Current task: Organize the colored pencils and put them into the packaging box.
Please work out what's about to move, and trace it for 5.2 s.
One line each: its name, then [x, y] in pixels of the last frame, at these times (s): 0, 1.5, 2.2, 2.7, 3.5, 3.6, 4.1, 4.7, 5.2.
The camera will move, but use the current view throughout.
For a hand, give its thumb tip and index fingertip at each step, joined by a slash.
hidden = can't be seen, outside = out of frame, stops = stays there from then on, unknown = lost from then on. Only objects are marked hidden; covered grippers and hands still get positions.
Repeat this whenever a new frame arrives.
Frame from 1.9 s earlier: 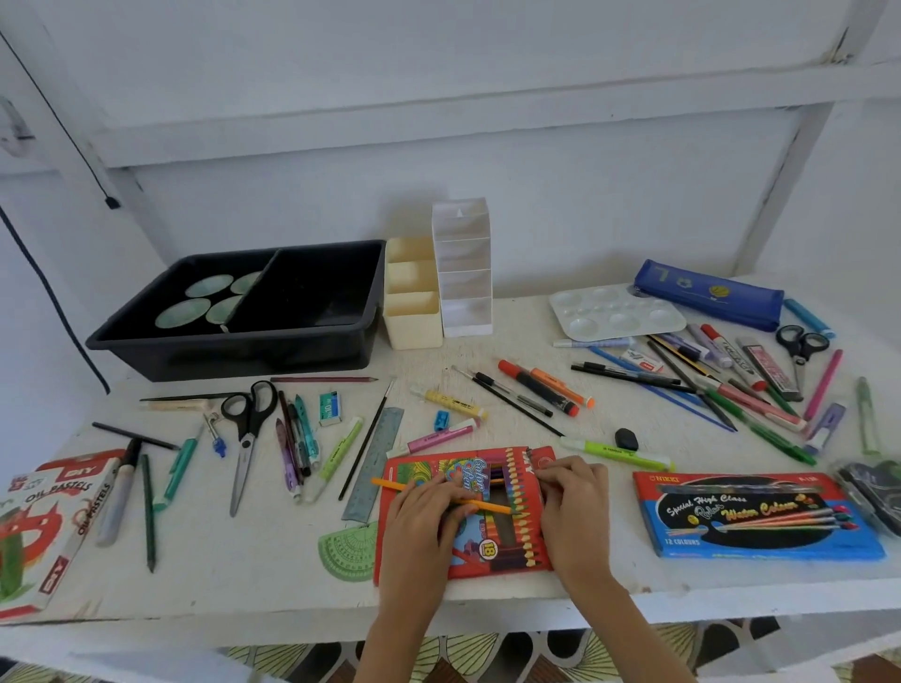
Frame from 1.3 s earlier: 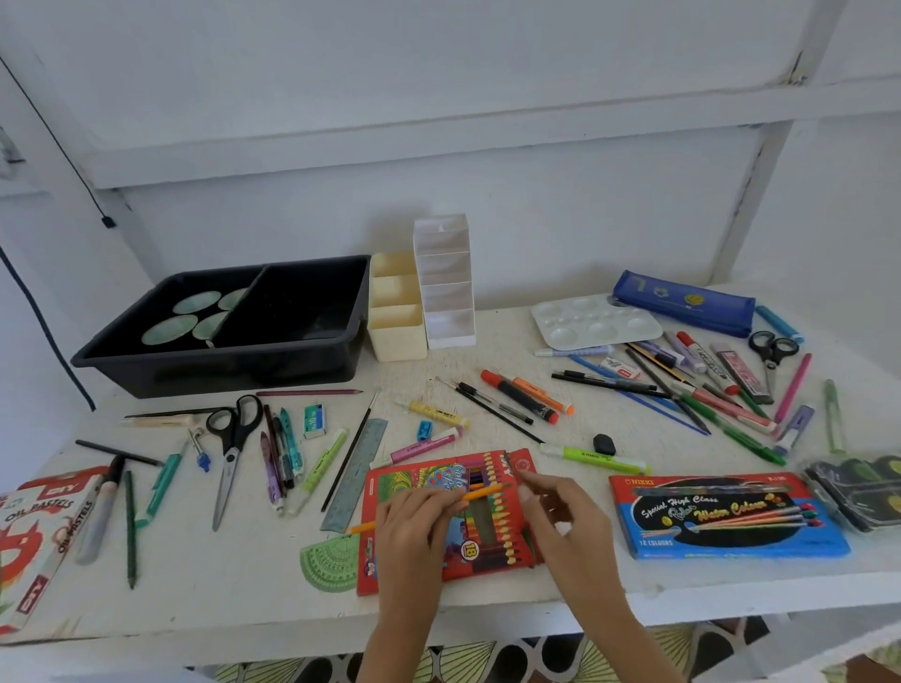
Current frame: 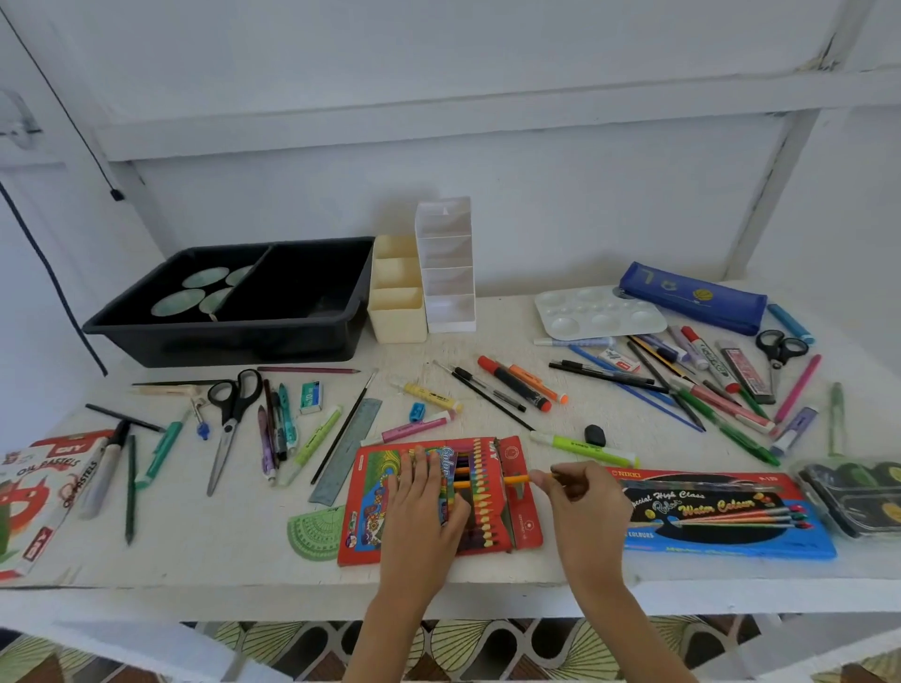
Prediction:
orange colored pencil: [493, 482] [462, 479] [462, 479] [462, 479] hidden hidden hidden hidden hidden
dark brown colored pencil: [270, 420] [270, 420] [270, 420] [270, 412] [377, 355] [391, 368] [437, 394] [585, 454] [583, 467]
maroon colored pencil: [307, 370] [307, 370] [307, 370] [307, 370] [312, 369] [313, 370] [344, 360] [422, 469] [405, 481]
left hand: [460, 494]/[429, 438] [450, 479]/[434, 441] [221, 458]/[238, 437] [201, 435]/[217, 420] [316, 358]/[330, 347] [322, 360]/[333, 353] [349, 366]/[372, 332] [441, 531]/[465, 472] [448, 486]/[442, 438]
right hand: [534, 471]/[551, 468] [481, 492]/[485, 451] [273, 430]/[265, 422] [269, 423]/[279, 419] [397, 326]/[391, 328] [409, 334]/[417, 325] [459, 352]/[481, 328] [617, 414]/[643, 391] [632, 440]/[672, 431]

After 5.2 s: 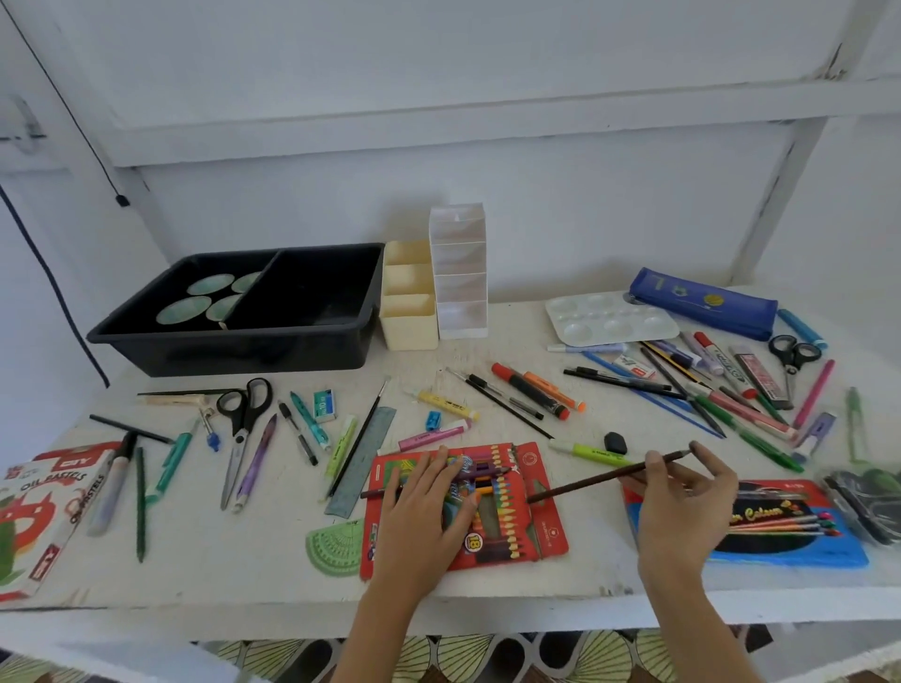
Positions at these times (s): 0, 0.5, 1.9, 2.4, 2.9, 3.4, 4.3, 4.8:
dark brown colored pencil: [608, 476] [552, 486] hidden hidden hidden hidden hidden hidden
maroon colored pencil: [425, 493] [420, 491] [592, 480] [583, 490] [538, 495] hidden hidden hidden
left hand: [474, 498]/[462, 447] [472, 491]/[462, 450] [481, 498]/[451, 446] [488, 515]/[435, 451] [487, 519]/[438, 450] [479, 517]/[437, 453] [155, 485]/[153, 460] [109, 505]/[102, 484]
right hand: [659, 448]/[698, 439] [570, 480]/[596, 471] [656, 455]/[674, 447] [626, 475]/[643, 470] [532, 496]/[539, 489] [495, 505]/[525, 480] [227, 449]/[213, 444] [151, 434]/[163, 428]

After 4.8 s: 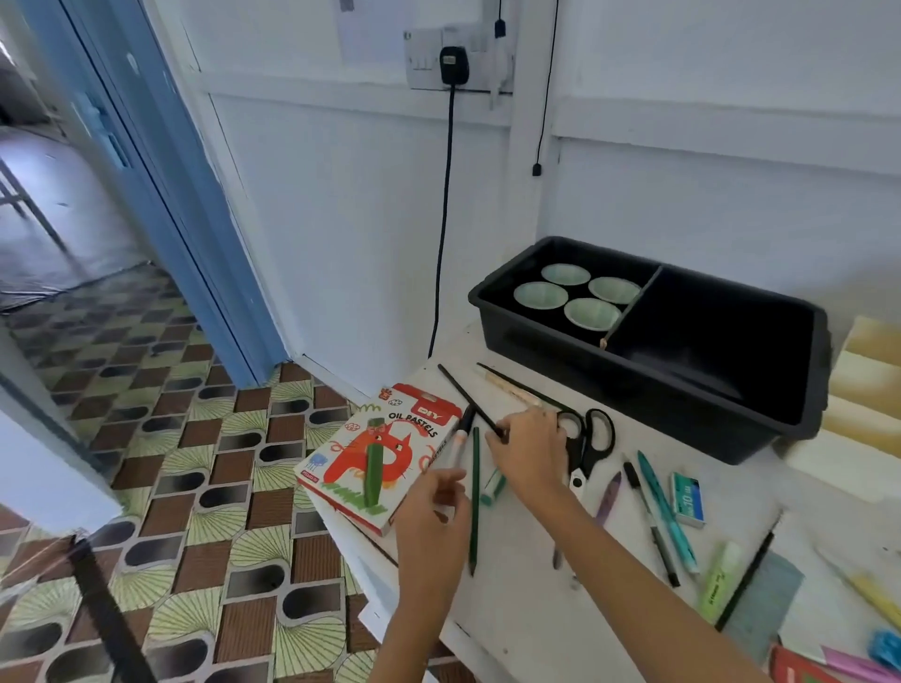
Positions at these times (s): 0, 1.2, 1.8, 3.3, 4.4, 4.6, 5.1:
dark navy colored pencil: [472, 403] [884, 612] outside hidden hidden hidden hidden
green colored pencil: [474, 500] [651, 553] outside outside outside outside hidden
left hand: [462, 493]/[468, 472] [661, 606]/[650, 583] outside outside outside outside outside
right hand: [494, 422]/[500, 417] outside outside outside outside outside outside

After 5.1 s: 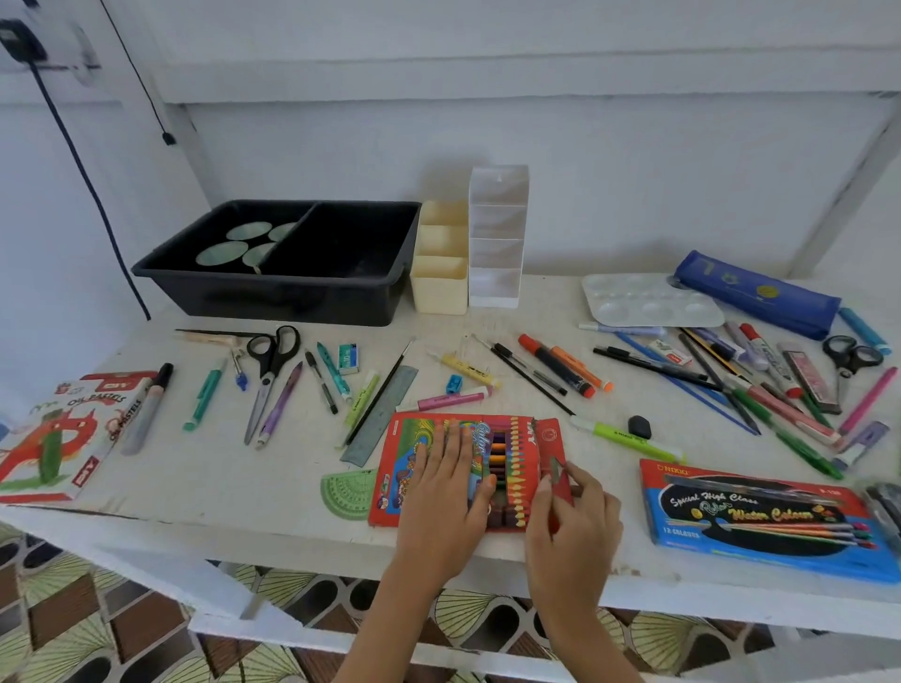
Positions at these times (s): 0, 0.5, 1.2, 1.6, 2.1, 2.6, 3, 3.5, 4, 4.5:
dark green colored pencil: [221, 332] [221, 332] [211, 327] [221, 330] [216, 325] [238, 304] [433, 360] [621, 461] [601, 476] [562, 491]
left hand: [491, 477]/[463, 415] [415, 426]/[413, 393] [218, 372]/[199, 348] [211, 374]/[198, 347] [209, 374]/[193, 350] [220, 372]/[200, 347] [333, 383]/[331, 358] [478, 432]/[452, 391] [479, 439]/[453, 393] [481, 449]/[456, 396]
right hand: [543, 480]/[535, 489] [481, 446]/[496, 418] [280, 324]/[270, 321] [275, 330]/[268, 330] [251, 326]/[262, 328] [288, 299]/[287, 290] [493, 307]/[499, 299] [667, 416]/[686, 393] [645, 459]/[678, 451] [569, 477]/[592, 480]

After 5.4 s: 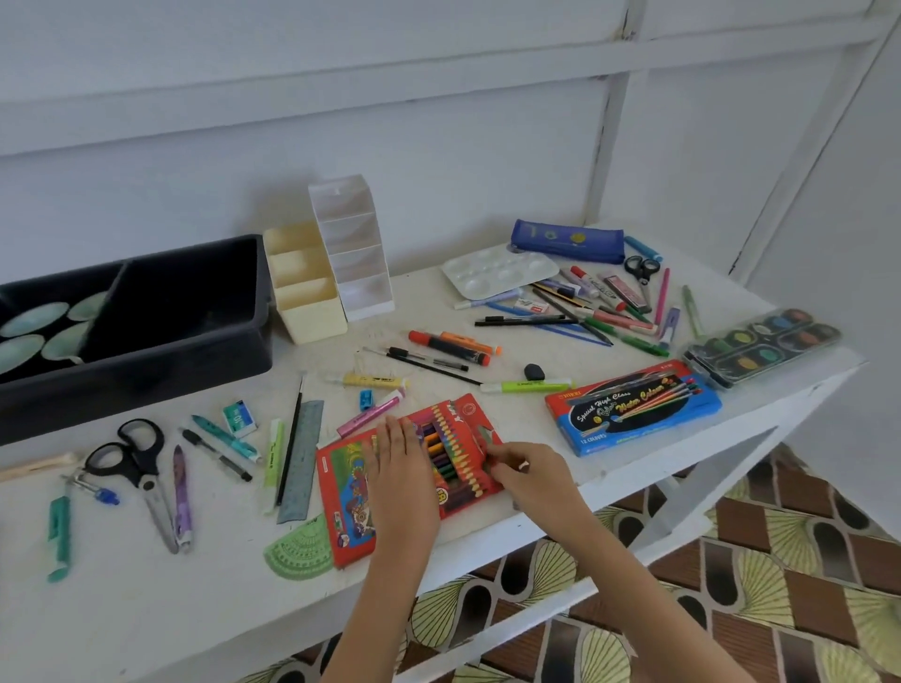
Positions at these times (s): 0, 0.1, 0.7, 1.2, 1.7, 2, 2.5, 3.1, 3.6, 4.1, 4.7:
gray colored pencil: [570, 314] [570, 314] [570, 314] [570, 310] [566, 279] [581, 323] [551, 414] [515, 443] hidden hidden hidden
black colored pencil: [524, 323] [524, 323] [524, 323] [517, 330] [520, 330] [460, 360] [350, 488] [346, 523] [346, 531] [401, 504] [556, 416]
left hand: [423, 444]/[401, 404] [435, 441]/[422, 398] [556, 324]/[556, 307] [575, 322]/[576, 311] [577, 320]/[586, 301] [518, 359]/[539, 319] [424, 459]/[428, 438] [415, 493]/[424, 472] [414, 501]/[422, 475] [475, 471]/[475, 447] [405, 471]/[385, 439]
right hand: [492, 458]/[482, 443] [507, 443]/[496, 425] [615, 328]/[609, 330] [601, 326]/[601, 331] [606, 305]/[604, 304] [628, 295]/[620, 296] [603, 354]/[604, 346] [538, 425]/[543, 417] [484, 457]/[477, 466] [485, 457]/[477, 458] [619, 377]/[615, 386]

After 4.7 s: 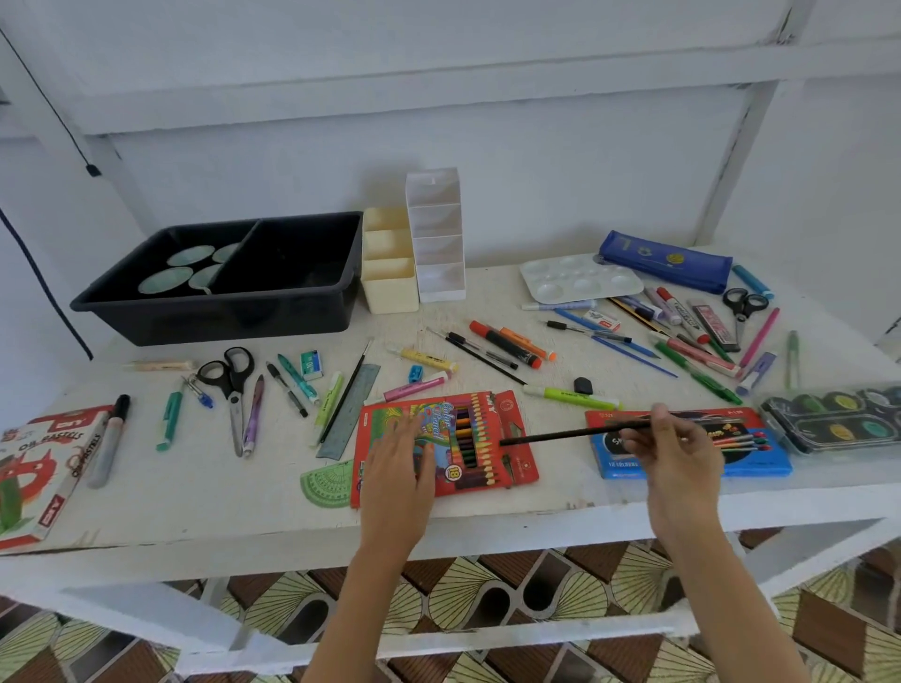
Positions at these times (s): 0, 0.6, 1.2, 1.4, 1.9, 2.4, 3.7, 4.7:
black colored pencil: [591, 431] [548, 453] hidden hidden hidden hidden hidden hidden
blue colored pencil: [594, 327] [594, 327] [594, 327] [594, 327] [594, 327] [594, 327] [622, 310] [408, 447]
bright green colored pencil: [711, 337] [711, 337] [711, 337] [711, 337] [711, 337] [711, 337] [718, 311] [604, 435]
left hand: [429, 441]/[420, 408] [429, 448]/[409, 408] [433, 457]/[413, 413] [431, 458]/[412, 413] [453, 458]/[462, 424] [632, 344]/[633, 343] [668, 318]/[687, 291] [456, 453]/[472, 425]
right hand: [663, 406]/[656, 414] [553, 447]/[567, 442] [512, 458]/[516, 462] [515, 476]/[514, 466] [547, 436]/[534, 423] [696, 354]/[677, 351] [736, 318]/[736, 327] [662, 395]/[676, 384]

